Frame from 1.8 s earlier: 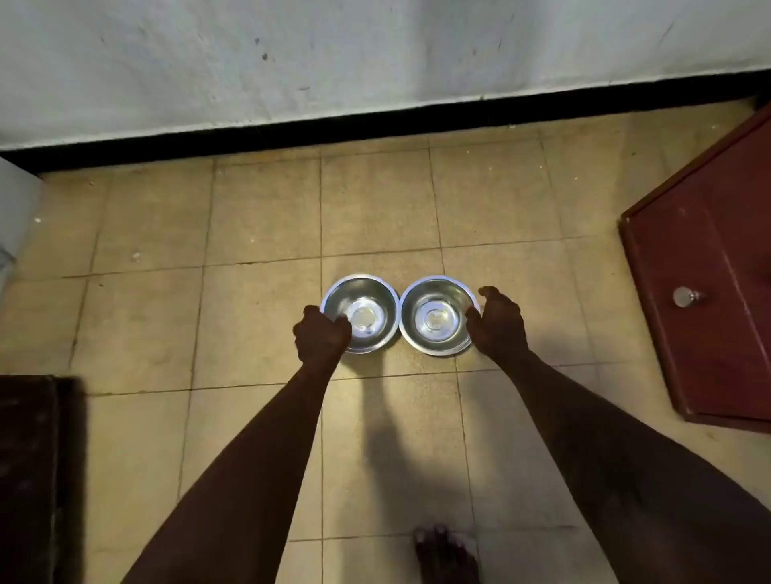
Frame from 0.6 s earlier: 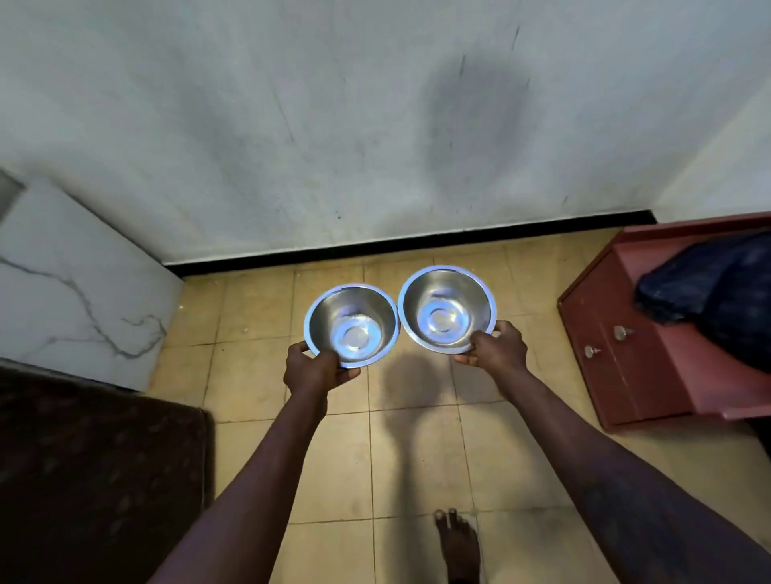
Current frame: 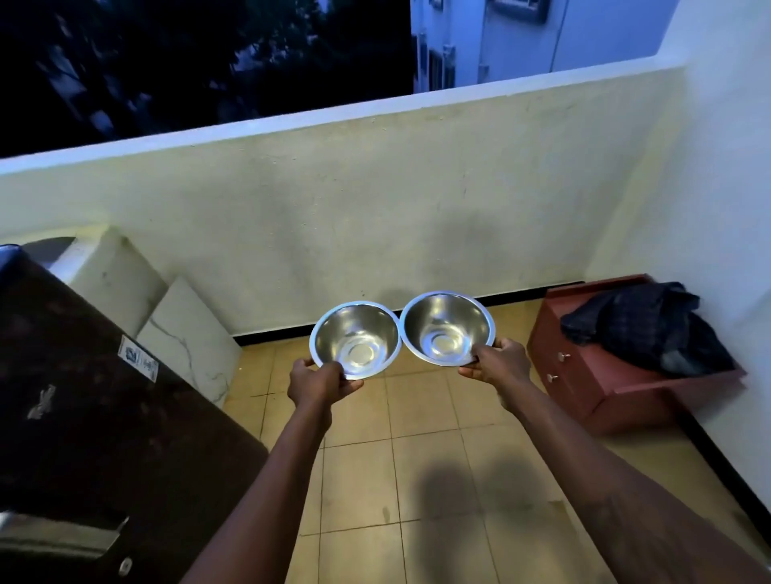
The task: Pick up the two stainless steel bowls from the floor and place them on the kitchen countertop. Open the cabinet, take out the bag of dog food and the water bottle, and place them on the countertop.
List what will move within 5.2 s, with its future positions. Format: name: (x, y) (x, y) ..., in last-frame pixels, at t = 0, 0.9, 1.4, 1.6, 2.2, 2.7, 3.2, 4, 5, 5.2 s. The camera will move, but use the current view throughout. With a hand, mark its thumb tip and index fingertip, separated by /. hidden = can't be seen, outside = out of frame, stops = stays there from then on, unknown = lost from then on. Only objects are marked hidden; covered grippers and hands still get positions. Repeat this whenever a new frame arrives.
stainless steel bowl: (355, 340) outside outside outside hidden hidden hidden hidden hidden hidden
stainless steel bowl: (447, 328) (597, 553) outside hidden hidden hidden hidden hidden hidden hidden
left hand: (334, 378)/(318, 361) outside outside outside unknown
right hand: (479, 352)/(480, 350) outside outside unknown

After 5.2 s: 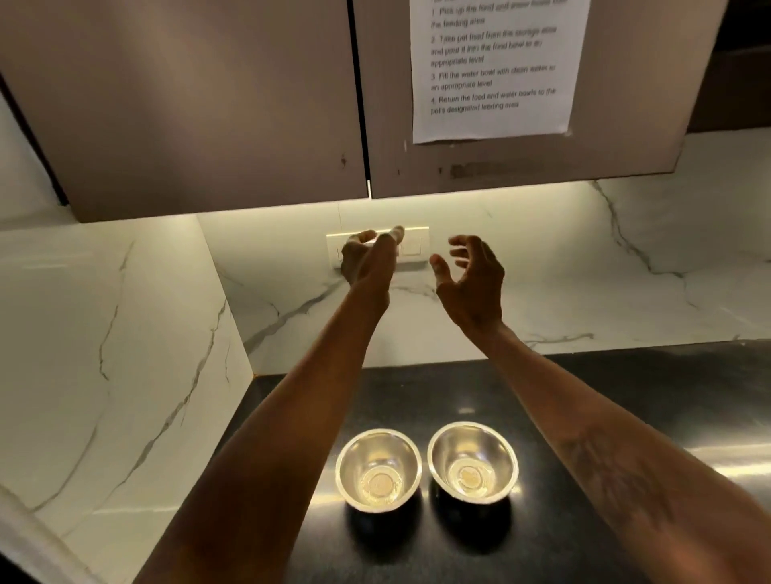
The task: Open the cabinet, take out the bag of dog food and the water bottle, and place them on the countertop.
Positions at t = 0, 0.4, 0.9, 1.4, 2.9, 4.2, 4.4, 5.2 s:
brown cabinet door with paper sheet: (530, 90) (534, 15) (539, 11) outside outside stops
yellow Pedigree dog food bag: hidden hidden hidden hidden outside (461, 47) (464, 47) (461, 147)
left hand: (401, 227)/(386, 242) (407, 177)/(393, 186) (368, 167)/(386, 194) (437, 201)/(460, 223) outside (452, 101)/(403, 88) (453, 103)/(432, 94) (446, 224)/(401, 188)
right hand: (435, 255)/(452, 242) (417, 206)/(429, 168) (417, 220)/(434, 175) (470, 250)/(511, 189) outside (456, 102)/(484, 85) (463, 113)/(471, 92) (471, 213)/(468, 171)

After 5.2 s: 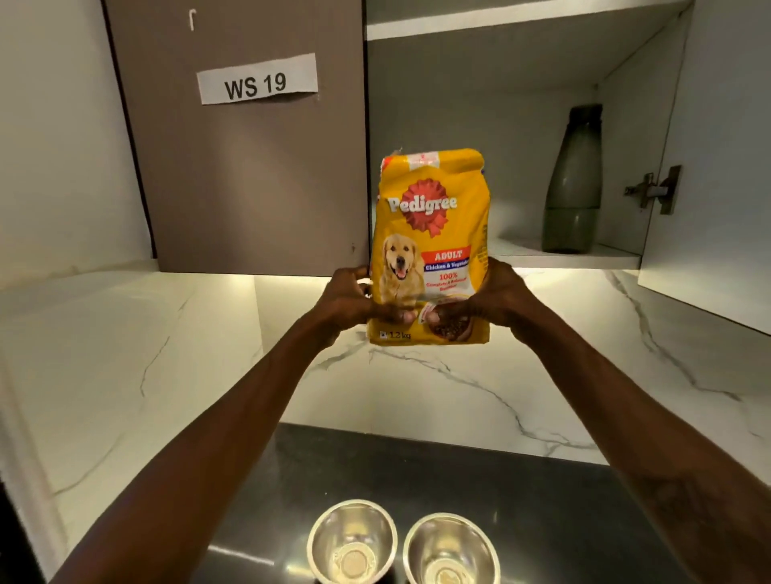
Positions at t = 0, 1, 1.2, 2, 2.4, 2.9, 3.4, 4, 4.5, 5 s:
yellow Pedigree dog food bag: (430, 249) (388, 432) (389, 445) (391, 455) stops
green translucent water bottle: (573, 183) (573, 183) (573, 183) (573, 183) (573, 183) (573, 183) (568, 180) (509, 272) (447, 402) (458, 457)
left hand: (411, 310)/(391, 274) (366, 471)/(365, 441) (365, 485)/(361, 450) (386, 429)/(372, 372) (466, 293)/(456, 296) (526, 254)/(506, 243) (520, 259)/(502, 248) (432, 354)/(432, 327) (400, 403)/(393, 382) (388, 427)/(388, 412)
right hand: (430, 304)/(448, 267) (388, 472)/(415, 435) (387, 482)/(415, 449) (398, 430)/(422, 385) (476, 279)/(489, 277) (539, 224)/(612, 185) (531, 222)/(594, 191) (474, 316)/(529, 285) (422, 428)/(462, 403) (443, 485)/(472, 461)

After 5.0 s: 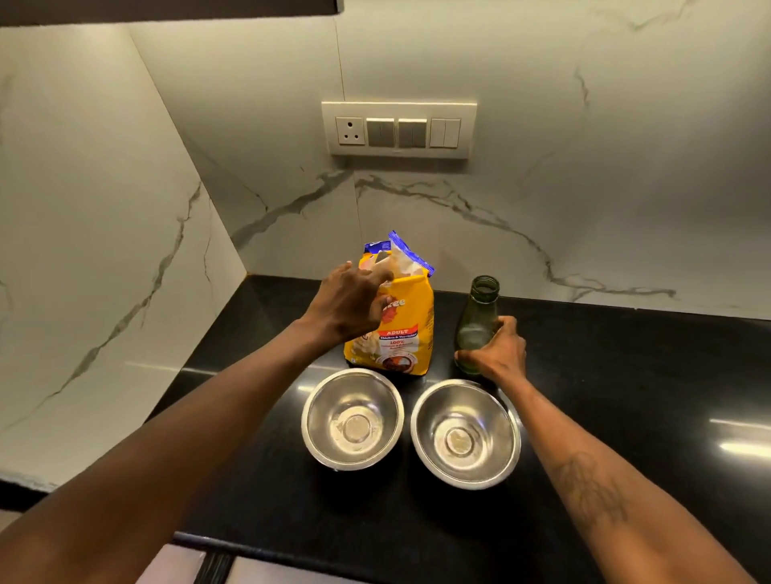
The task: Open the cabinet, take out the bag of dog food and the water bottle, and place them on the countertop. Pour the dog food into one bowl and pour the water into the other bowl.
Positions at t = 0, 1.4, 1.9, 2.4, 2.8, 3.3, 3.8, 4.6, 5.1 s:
stainless steel bowl: (352, 419) (352, 419) (342, 405) (290, 362) (276, 360) (273, 347) (278, 342) (287, 338) (292, 338)
yellow Pedigree dog food bag: (394, 315) (391, 310) (399, 310) (387, 311) (357, 301) (360, 270) (361, 255) (356, 250) (354, 254)
green translucent water bottle: (478, 323) (461, 329) stops
left hand: (389, 298)/(388, 276) (343, 378)/(320, 353) (309, 389)/(317, 388) (255, 379)/(264, 357) (248, 378)/(257, 351) (254, 356)/(254, 334) (261, 350)/(261, 330) (261, 352)/(264, 324) (264, 347)/(266, 321)
right hand: (458, 354)/(495, 324) (376, 340)/(425, 292) (372, 344)/(411, 300) (355, 334)/(400, 300) (349, 333)/(376, 298) (360, 287)/(368, 261) (362, 275)/(362, 248) (341, 267)/(350, 240) (341, 268)/(350, 242)

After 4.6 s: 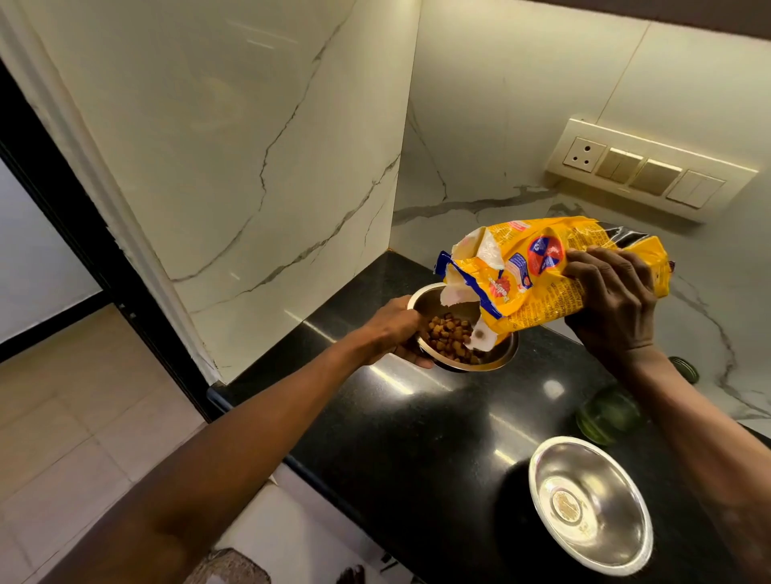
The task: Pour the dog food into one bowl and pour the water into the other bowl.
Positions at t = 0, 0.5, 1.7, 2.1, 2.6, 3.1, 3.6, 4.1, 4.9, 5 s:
stainless steel bowl: (460, 330) (467, 332) (451, 345) (446, 353) (441, 383) stops
yellow Pedigree dog food bag: (548, 273) (544, 276) (515, 299) (522, 316) (524, 327) (543, 345) (546, 348) (549, 353) (563, 356) (563, 356)
green translucent water bottle: (620, 409) (620, 409) (620, 409) (620, 409) (620, 409) (620, 409) (620, 409) (620, 409) (638, 402) (642, 407)
left hand: (425, 331)/(432, 307) (430, 328)/(438, 305) (414, 346)/(426, 321) (408, 361)/(423, 327) (403, 385)/(422, 358) (455, 345)/(445, 319) (545, 308)/(537, 303) (545, 306)/(529, 290) (574, 459)/(545, 455) (559, 468)/(545, 462)
right hand: (551, 286)/(573, 264) (550, 288)/(571, 266) (537, 329)/(560, 307) (528, 335)/(558, 333) (531, 342)/(554, 344) (556, 338)/(581, 330) (608, 326)/(604, 331) (613, 343)/(626, 348) (633, 376)/(666, 366) (636, 382)/(668, 375)

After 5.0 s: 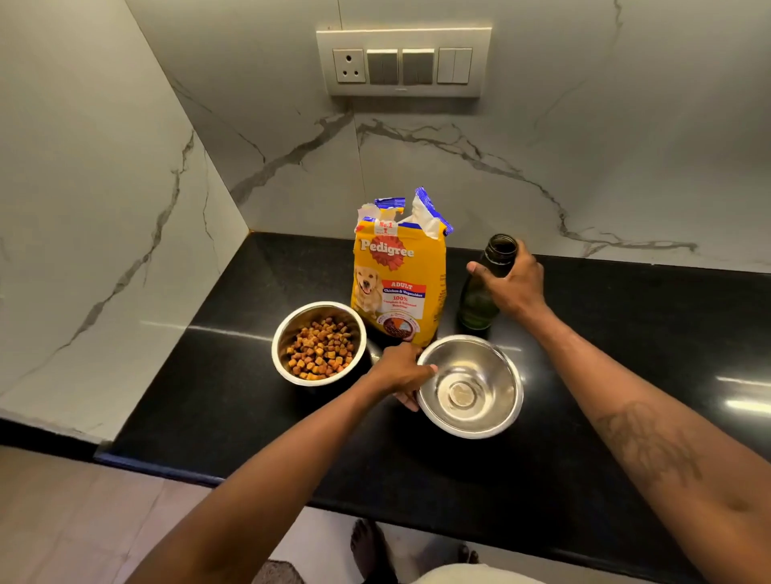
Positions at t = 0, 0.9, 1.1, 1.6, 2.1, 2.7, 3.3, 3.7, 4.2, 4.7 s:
stainless steel bowl: (469, 385) (484, 361) (487, 361) (491, 358) (493, 359) (488, 365) (485, 365) (486, 369) (475, 382) (461, 394)
green translucent water bottle: (485, 285) (565, 294) (571, 292) (582, 284) (586, 274) (581, 269) (578, 261) (576, 259) (545, 294) (514, 316)
left hand: (434, 370)/(428, 369) (435, 362)/(441, 353) (438, 359)/(447, 352) (438, 354)/(446, 349) (440, 356)/(448, 350) (436, 361)/(445, 354) (432, 362)/(444, 358) (436, 365)/(444, 356) (428, 375)/(437, 368) (418, 387)/(426, 377)
right hand: (469, 267)/(496, 249) (525, 333)/(508, 296) (542, 329)/(512, 294) (548, 330)/(519, 290) (539, 316)/(521, 281) (539, 305)/(519, 274) (542, 299)/(516, 270) (539, 298)/(515, 270) (508, 321)/(503, 280) (494, 306)/(515, 275)

